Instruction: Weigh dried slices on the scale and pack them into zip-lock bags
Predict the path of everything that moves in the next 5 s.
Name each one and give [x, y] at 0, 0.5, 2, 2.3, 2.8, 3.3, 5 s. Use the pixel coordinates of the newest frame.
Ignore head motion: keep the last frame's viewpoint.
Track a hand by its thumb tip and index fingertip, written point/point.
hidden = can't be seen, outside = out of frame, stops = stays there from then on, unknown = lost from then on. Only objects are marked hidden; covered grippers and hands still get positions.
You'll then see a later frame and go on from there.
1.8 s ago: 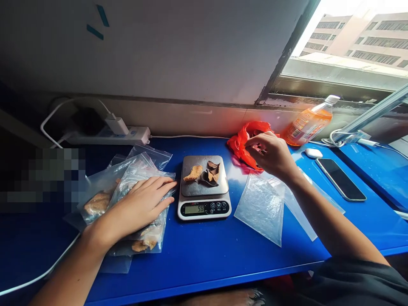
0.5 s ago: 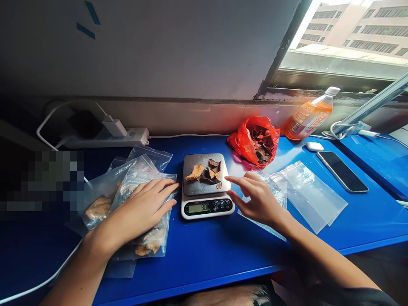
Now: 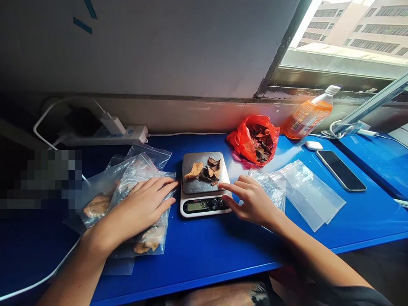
clear zip-lock bag: [271, 194] [271, 194] [271, 194] [262, 202] [272, 216] [187, 299] [196, 268]
left hand: [174, 198]/[179, 184] [175, 198]/[179, 183] [174, 198]/[178, 184] [167, 194]/[170, 179] [155, 189]/[163, 169] [195, 224]/[201, 222] [187, 234]/[189, 253]
right hand: [226, 197]/[219, 188] [229, 193]/[224, 186] [266, 169]/[266, 170] [266, 176]/[265, 174] [272, 173]/[272, 174] [210, 221]/[211, 226] [234, 201]/[236, 184]

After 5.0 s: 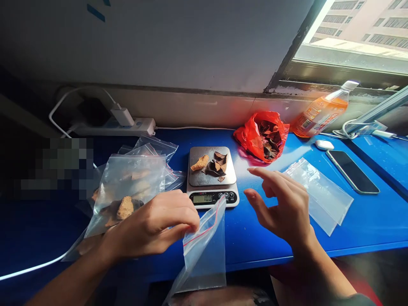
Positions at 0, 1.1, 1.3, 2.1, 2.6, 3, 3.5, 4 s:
clear zip-lock bag: [204, 253] [165, 188] [167, 198] [165, 171] [165, 172] [170, 171] [187, 162] [190, 162]
bunch of tan and dark dried slices: [210, 165] [210, 165] [210, 165] [200, 166] [202, 160] [212, 132] [188, 120] [194, 130]
left hand: [194, 222]/[196, 240] [148, 216]/[130, 155] [188, 215]/[188, 160] [184, 190]/[172, 139] [183, 192]/[172, 141] [188, 189]/[176, 139] [213, 171]/[183, 123] [214, 170]/[189, 126]
right hand: [241, 193]/[244, 176] [182, 185]/[180, 154] [167, 195]/[161, 172] [198, 173]/[196, 166] [200, 163]/[196, 155] [206, 130]/[205, 130] [181, 108]/[182, 113] [188, 122]/[182, 122]

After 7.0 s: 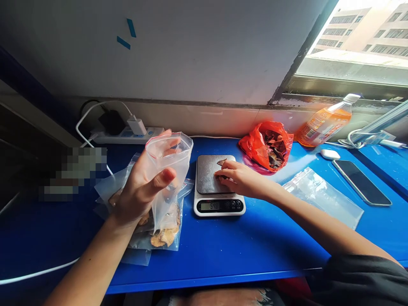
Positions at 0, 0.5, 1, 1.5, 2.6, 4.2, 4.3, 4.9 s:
clear zip-lock bag: hidden hidden hidden [187, 181] [185, 189] [210, 195] [207, 194] [177, 198]
thin dark dried piece: [221, 162] [222, 176] [227, 166] [221, 163] hidden hidden hidden hidden
right hand: [222, 180]/[215, 179] [225, 178]/[220, 180] [229, 167]/[220, 169] [217, 144]/[207, 143] [215, 162]/[217, 161] [225, 177]/[204, 177] [226, 176]/[206, 176] [292, 150]/[290, 145]

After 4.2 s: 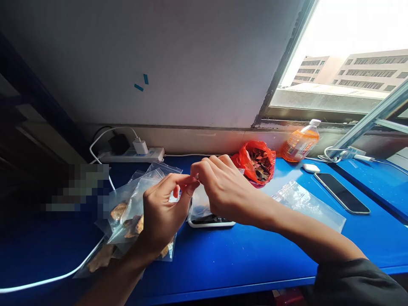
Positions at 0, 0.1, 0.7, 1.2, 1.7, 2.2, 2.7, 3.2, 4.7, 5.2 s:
clear zip-lock bag: [203, 202] [200, 202] [175, 206] [153, 209] stops
tan dried slice: hidden hidden hidden hidden hidden hidden hidden [253, 158] [212, 182] [212, 182]
right hand: [213, 183]/[196, 183] [214, 182]/[198, 182] [273, 164]/[271, 160] [264, 167]/[262, 167] [271, 166]/[268, 165] [251, 163]/[252, 166] [251, 170]/[246, 166] [251, 163]/[248, 163] [268, 149]/[269, 148] [282, 155]/[282, 153]

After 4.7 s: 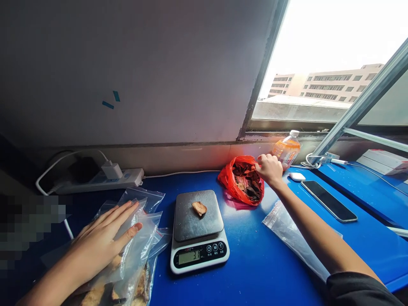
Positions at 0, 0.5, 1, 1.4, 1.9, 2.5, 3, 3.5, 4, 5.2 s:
red plastic bag of dried slices: [242, 181] [247, 188] stops
curled dark and tan dried slice: hidden hidden hidden hidden [243, 177] [212, 205] stops
small brown dried slice: hidden hidden hidden hidden hidden hidden hidden hidden [259, 181] [206, 222]
left hand: [137, 221]/[137, 204] [136, 223]/[138, 204] [138, 224]/[139, 205] [139, 227]/[142, 205] [139, 225]/[140, 206] [144, 226]/[145, 205] [144, 228]/[147, 207] [143, 229]/[146, 207] stops
right hand: [256, 162]/[257, 161] [271, 169]/[270, 166] [247, 171]/[247, 175] [246, 176]/[245, 175] [248, 183]/[247, 179] [214, 204]/[216, 195] [257, 186]/[253, 183] [258, 189]/[256, 186] [259, 181]/[255, 178] [242, 194]/[240, 191]

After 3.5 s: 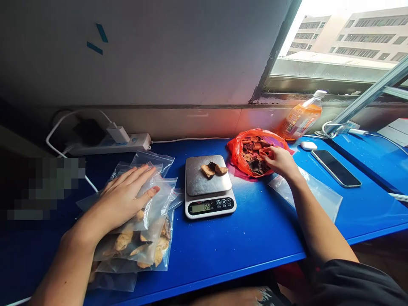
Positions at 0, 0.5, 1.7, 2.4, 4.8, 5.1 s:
clear zip-lock bag: [312, 194] [312, 194] [312, 194] [312, 194] [307, 185] [325, 184]
small brown dried slice: hidden [267, 148] [214, 181] stops
left hand: [156, 185]/[156, 168] [152, 184]/[152, 168] [153, 186]/[154, 169] [154, 185]/[155, 168] [135, 177]/[137, 161] [148, 173]/[151, 156]
right hand: [265, 155]/[262, 153] [267, 147]/[263, 145] [251, 157]/[250, 154] [254, 149]/[252, 148] [287, 165]/[289, 159] [329, 155]/[325, 150]

